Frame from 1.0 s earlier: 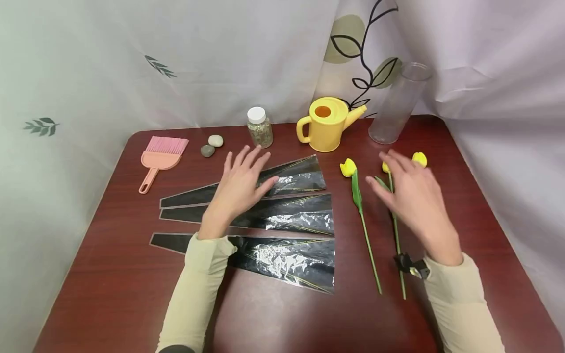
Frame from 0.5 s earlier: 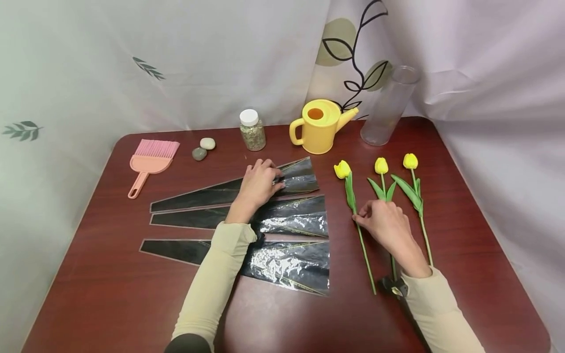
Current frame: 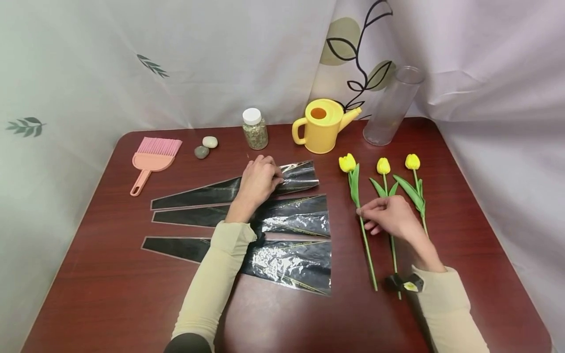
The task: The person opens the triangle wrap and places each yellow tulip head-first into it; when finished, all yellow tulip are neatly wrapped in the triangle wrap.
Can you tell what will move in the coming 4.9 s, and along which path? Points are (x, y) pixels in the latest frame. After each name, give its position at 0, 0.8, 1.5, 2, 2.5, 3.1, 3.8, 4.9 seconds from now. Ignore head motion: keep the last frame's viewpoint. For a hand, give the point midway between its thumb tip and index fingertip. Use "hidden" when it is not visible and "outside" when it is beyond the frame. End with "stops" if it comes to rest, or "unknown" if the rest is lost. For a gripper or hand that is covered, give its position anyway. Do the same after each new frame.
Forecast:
yellow tulip: (361, 217) (397, 161) (312, 174) (305, 179) (302, 178) (300, 178) (284, 183) (282, 184)
right hand: (359, 213) (384, 159) (312, 173) (321, 172) (337, 167) (342, 169) (316, 178) (338, 172)

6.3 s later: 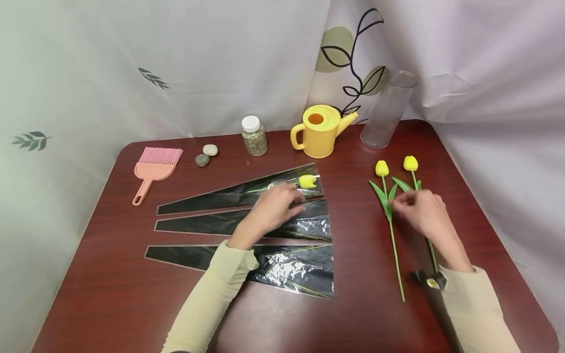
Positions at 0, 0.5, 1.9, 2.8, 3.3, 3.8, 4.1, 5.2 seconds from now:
yellow tulip: (391, 227) (391, 227) (397, 183) (327, 209) (325, 209) (325, 209) (325, 209) (294, 218)
left hand: (301, 207) (301, 223) (300, 209) (296, 214) (295, 213) (296, 213) (296, 213) (301, 212)
right hand: (391, 203) (393, 236) (378, 189) (325, 211) (357, 201) (362, 196) (361, 198) (327, 215)

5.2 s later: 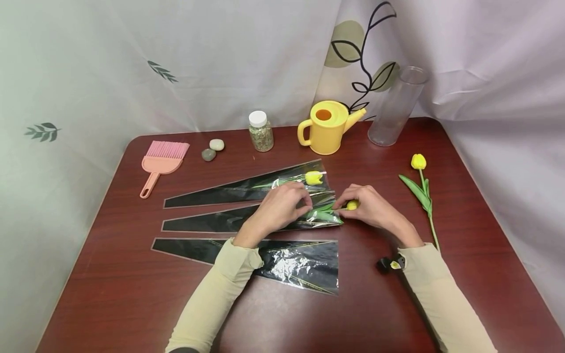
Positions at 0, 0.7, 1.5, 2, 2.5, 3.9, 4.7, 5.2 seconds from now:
yellow tulip: (300, 215) (299, 215) (297, 215) (276, 215) (272, 216) stops
yellow tulip: (431, 218) (431, 218) (431, 218) (431, 218) (431, 218) (422, 216) (416, 232) (369, 238)
left hand: (307, 209) (307, 210) (307, 209) (308, 208) (308, 213) (312, 255) (316, 249) (319, 247)
right hand: (333, 213) (335, 210) (359, 208) (335, 205) (373, 196) (421, 219) (399, 235) (356, 242)

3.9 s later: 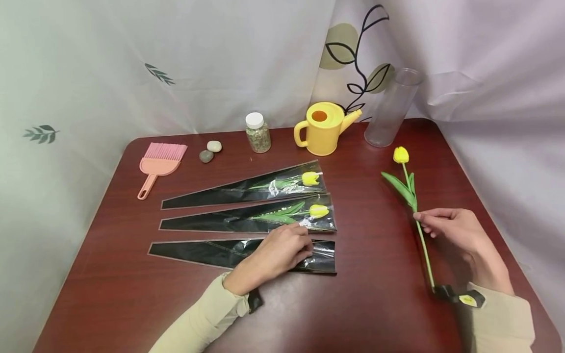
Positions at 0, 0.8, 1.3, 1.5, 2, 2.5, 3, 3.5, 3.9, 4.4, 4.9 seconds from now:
yellow tulip: (417, 216) (410, 231) (364, 238) (341, 242) (336, 245) (337, 244) (335, 244) (328, 247) (305, 254) (297, 255) (296, 256)
right hand: (416, 219) (393, 235) (352, 241) (335, 248) (351, 250) (378, 236) (371, 244) (365, 248) (340, 258) (332, 257) (344, 249)

